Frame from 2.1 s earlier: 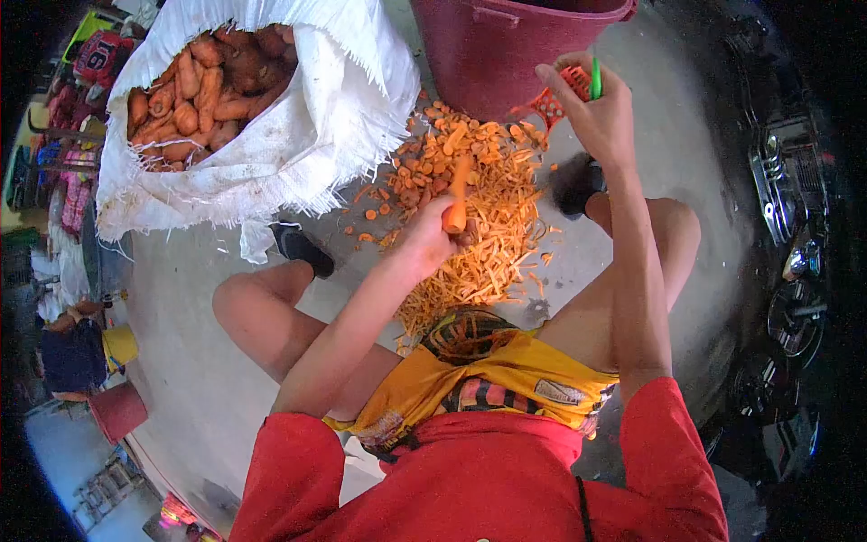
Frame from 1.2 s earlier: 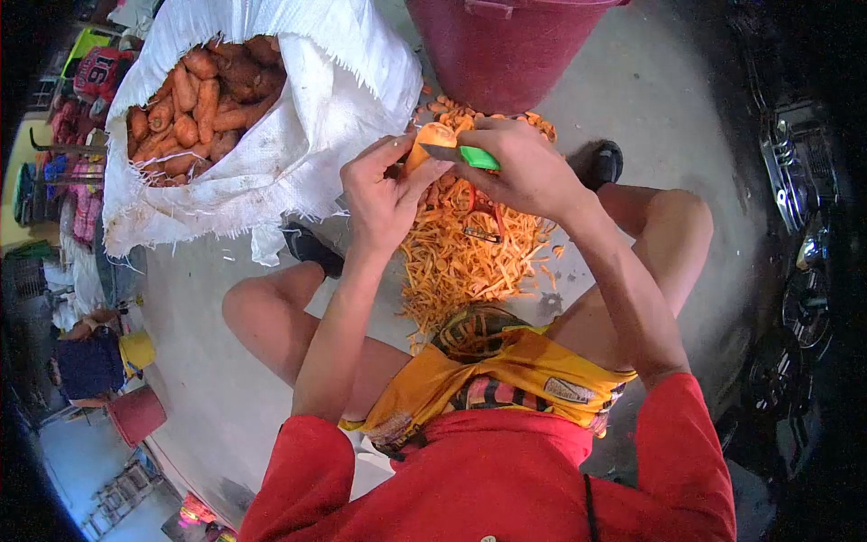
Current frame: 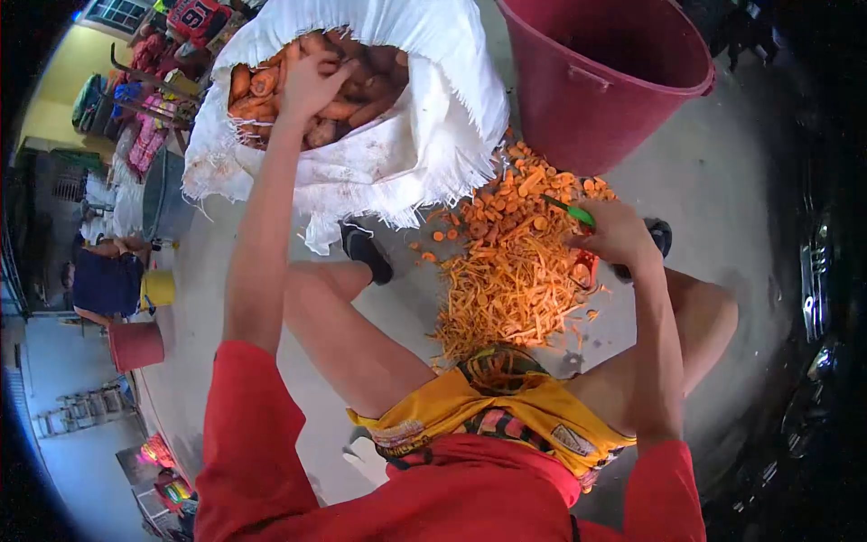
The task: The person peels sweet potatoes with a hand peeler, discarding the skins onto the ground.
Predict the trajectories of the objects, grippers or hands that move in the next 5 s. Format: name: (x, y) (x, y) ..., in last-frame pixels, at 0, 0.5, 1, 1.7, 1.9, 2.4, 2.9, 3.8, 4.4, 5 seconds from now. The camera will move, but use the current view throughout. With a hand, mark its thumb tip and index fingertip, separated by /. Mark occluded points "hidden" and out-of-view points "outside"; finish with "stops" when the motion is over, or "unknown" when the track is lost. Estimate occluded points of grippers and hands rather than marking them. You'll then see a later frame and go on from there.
green-handled knife: (570, 210) (570, 222) (587, 214) (583, 197) (580, 201) (587, 183) (641, 169) (616, 184) (635, 145) (637, 154)
orange plastic hand peeler: (585, 267) (580, 259) (589, 255) (574, 237) (569, 244) (585, 232) (580, 209) (557, 213) (578, 166) (562, 189)
large thick sweet potato: (318, 51) (306, 45) (530, 176) (534, 204) (533, 202) (533, 225) (536, 215) (535, 228) (529, 219) (536, 213)
left hand: (351, 62)/(337, 58) (281, 47)/(289, 53) (469, 176)/(536, 188) (528, 204)/(529, 185) (524, 205)/(523, 184) (519, 237)/(534, 202) (529, 235)/(536, 178) (525, 271)/(539, 192) (518, 263)/(536, 178) (524, 249)/(533, 168)
right hand: (575, 240)/(582, 216) (581, 244)/(582, 219) (597, 234)/(603, 218) (576, 207)/(590, 205) (573, 210)/(586, 206) (587, 195)/(592, 190) (581, 184)/(591, 168) (551, 193)/(571, 176) (577, 142)/(584, 137) (570, 154)/(576, 145)

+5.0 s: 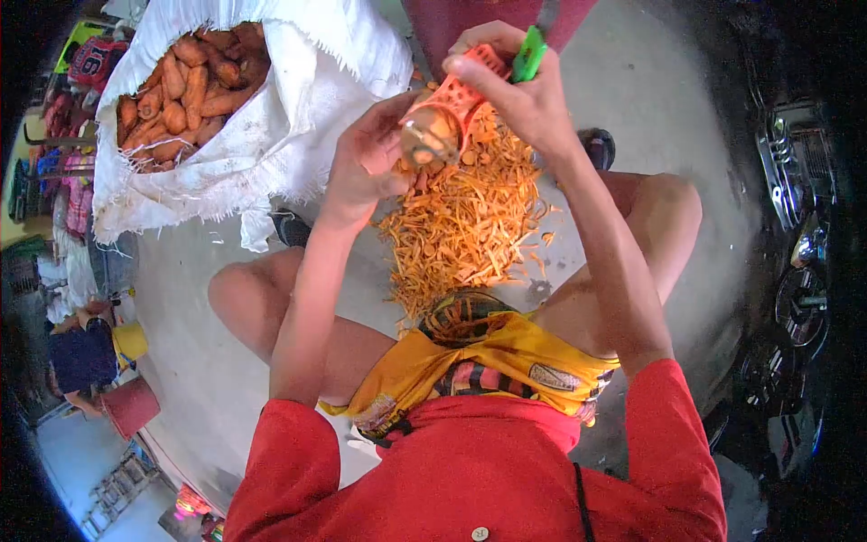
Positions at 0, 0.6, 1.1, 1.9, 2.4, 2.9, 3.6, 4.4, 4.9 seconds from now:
green-handled knife: (535, 43) (548, 32) (552, 55) (538, 82) (566, 38) (563, 49) (574, 33) (558, 49) (554, 57)
orange plastic hand peeler: (452, 104) (479, 70) (468, 114) (457, 142) (494, 72) (487, 98) (494, 72) (467, 107) (464, 107)
large thick sweet potato: (429, 140) (424, 159) (434, 155) (434, 171) (433, 182) (435, 159) (433, 156) (427, 146) (430, 166)
left hand: (419, 183)/(418, 94) (429, 215)/(428, 105) (440, 212)/(427, 107) (430, 232)/(426, 111) (433, 251)/(437, 120) (434, 224)/(436, 113) (435, 225)/(436, 107) (430, 212)/(425, 101) (430, 224)/(425, 108)
right hand: (450, 63)/(458, 53) (481, 32)/(491, 35) (452, 84)/(461, 71) (444, 117)/(451, 92) (484, 50)/(493, 42) (467, 71)/(472, 59) (482, 39)/(495, 33) (457, 63)/(468, 49) (452, 77)/(467, 57)

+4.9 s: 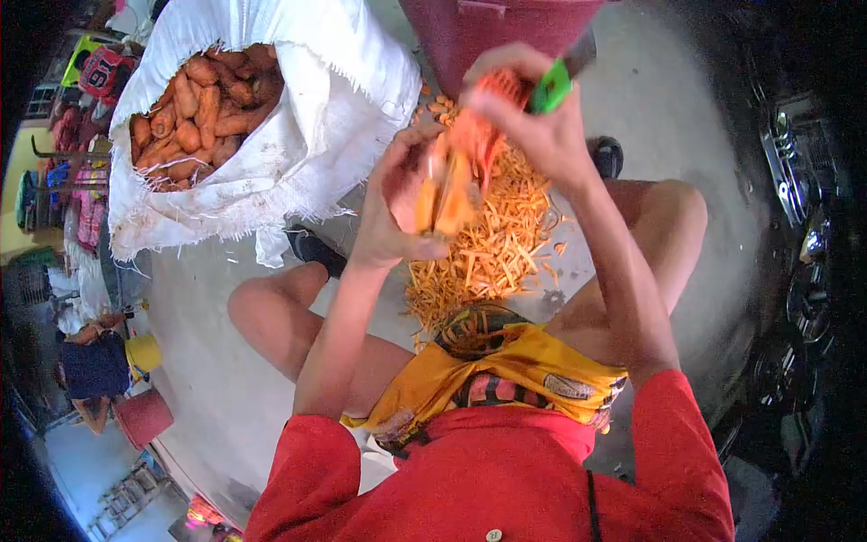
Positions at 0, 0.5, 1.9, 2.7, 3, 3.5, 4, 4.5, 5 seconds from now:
green-handled knife: (561, 77) (580, 53) (562, 98) (558, 78) (562, 94) (564, 59) (596, 48) (575, 94) (571, 61)
orange plastic hand peeler: (477, 130) (512, 82) (468, 161) (483, 132) (476, 160) (488, 105) (510, 84) (474, 158) (484, 113)
left hand: (447, 244)/(438, 129) (447, 281)/(449, 137) (452, 246)/(435, 126) (454, 257)/(441, 127) (453, 239)/(436, 125) (449, 255)/(441, 128) (442, 239)/(435, 118) (445, 235)/(432, 116) (445, 267)/(440, 131)
right hand: (464, 101)/(478, 79) (496, 60)/(506, 53) (455, 132)/(464, 105) (463, 112)/(475, 86) (465, 114)/(476, 87) (477, 79)/(489, 58) (506, 56)/(509, 43) (459, 128)/(470, 93) (470, 89)/(484, 61)

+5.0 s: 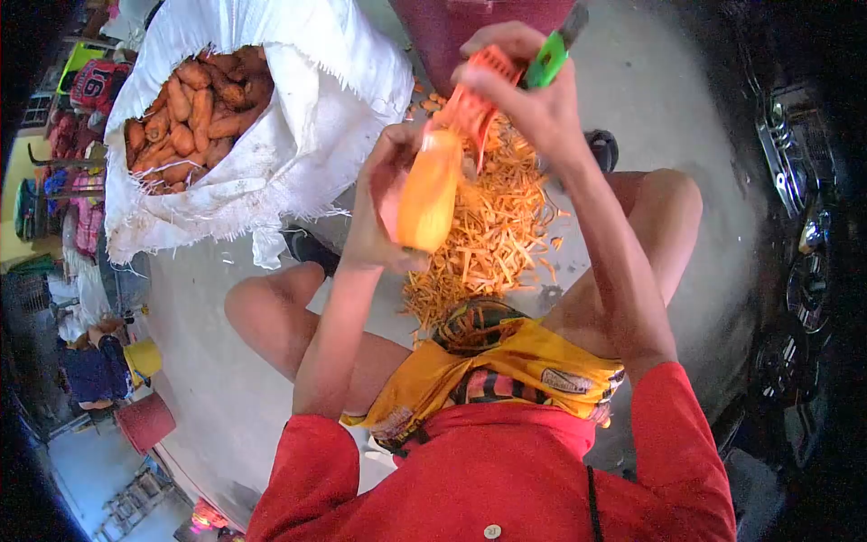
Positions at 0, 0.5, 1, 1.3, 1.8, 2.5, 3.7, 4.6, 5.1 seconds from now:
green-handled knife: (555, 50) (552, 40) (457, 142) (451, 150) (497, 117) (452, 159) (499, 119) (429, 157) (423, 154)
orange plastic hand peeler: (470, 106) (492, 77) (485, 200) (477, 207) (513, 173) (477, 217) (452, 119) (355, 112) (374, 109)
large thick sweet potato: (429, 191) (422, 188) (413, 161) (414, 164) (419, 166) (420, 163) (439, 209) (398, 188) (406, 191)
left hand: (434, 259)/(427, 125) (412, 227)/(433, 130) (419, 149)/(425, 152) (429, 165)/(423, 158) (434, 181)/(428, 153) (438, 166)/(434, 161) (441, 167)/(452, 171) (353, 139)/(394, 143) (362, 134)/(399, 143)
right hand: (455, 82)/(469, 54) (483, 51)/(493, 46) (457, 169)/(471, 150) (448, 174)/(462, 158) (489, 139)/(516, 134) (453, 179)/(464, 167) (504, 49)/(467, 93) (417, 244)/(422, 157) (412, 253)/(426, 151)

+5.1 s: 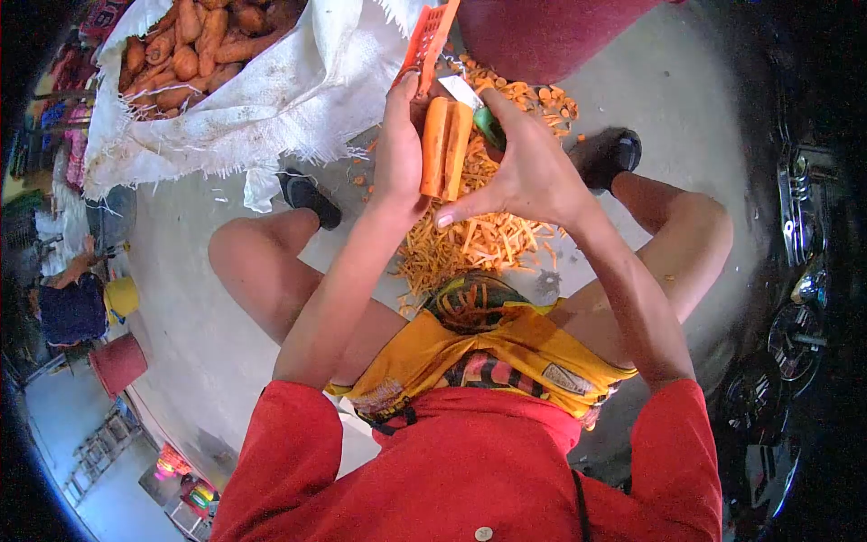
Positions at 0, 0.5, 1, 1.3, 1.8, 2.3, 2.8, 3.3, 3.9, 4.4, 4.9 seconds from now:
green-handled knife: (475, 110) (470, 134) (441, 169) (447, 145) (452, 127) (425, 169) (452, 110) (450, 115) (436, 152) (443, 121) (446, 120)
orange plastic hand peeler: (425, 47) (411, 56) (408, 64) (394, 74) (402, 71) (391, 78) (410, 67) (414, 64) (413, 71) (411, 68) (430, 71)
large thick sweet potato: (444, 148) (436, 149) (430, 141) (419, 136) (426, 140) (411, 135) (415, 145) (425, 149) (411, 147) (409, 148) (419, 155)
left hand: (406, 73)/(446, 92) (395, 84)/(424, 94) (391, 92)/(417, 95) (385, 99)/(421, 97) (392, 94)/(428, 90) (382, 97)/(419, 102) (397, 84)/(428, 97) (402, 80)/(442, 82) (392, 84)/(413, 102) (383, 80)/(410, 88) (411, 81)/(438, 93)
right hand: (444, 220)/(475, 108) (430, 217)/(461, 132) (416, 211)/(443, 166) (420, 197)/(443, 152) (423, 201)/(458, 130) (408, 198)/(437, 161) (425, 205)/(457, 114) (424, 215)/(460, 122) (409, 211)/(439, 139) (411, 210)/(444, 116) (421, 217)/(460, 125)

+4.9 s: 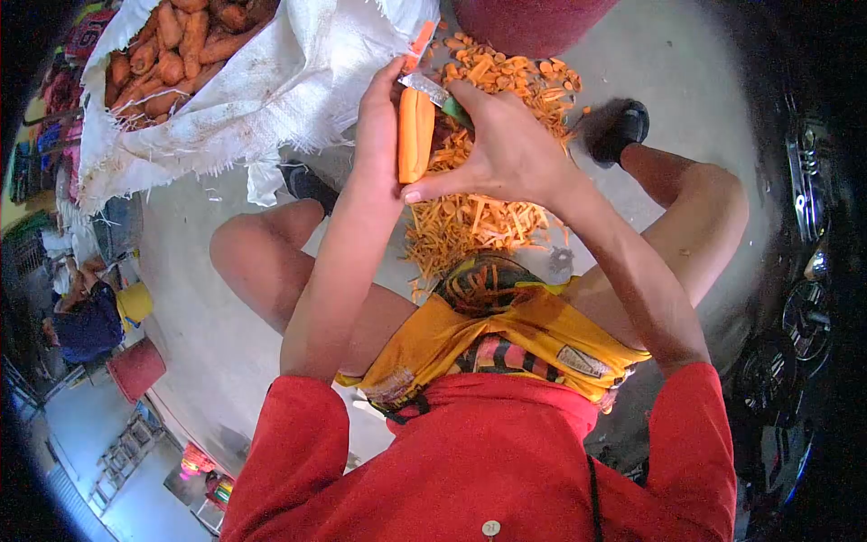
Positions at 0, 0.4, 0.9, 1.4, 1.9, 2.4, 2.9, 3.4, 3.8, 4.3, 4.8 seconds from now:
green-handled knife: (439, 96) (424, 127) (424, 148) (436, 92) (440, 94) (441, 122) (465, 113) (597, 101) (608, 46) outside outside
orange plastic hand peeler: (419, 47) (419, 52) (404, 51) (385, 50) (400, 33) (388, 47) (395, 36) (401, 27) (438, 33) (506, 51) (513, 29)
large thick sweet potato: (415, 135) (404, 132) (396, 125) (408, 124) (412, 126) (407, 125) (397, 118) (424, 132) hidden hidden hidden
left hand: (399, 59)/(429, 70) (394, 65)/(413, 77) (381, 61)/(405, 74) (369, 52)/(426, 28) (384, 44)/(448, 27) (376, 52)/(435, 32) (352, 67)/(380, 45) (392, 61)/(428, 58) unknown
right hand: (419, 200)/(455, 101) (406, 200)/(438, 116) (408, 197)/(426, 143) (407, 186)/(451, 86) (411, 192)/(453, 93) (409, 184)/(436, 96) (455, 175)/(472, 133) (610, 119)/(609, 103) (607, 72)/(603, 61) outside/(497, 2) (510, 3)/outside

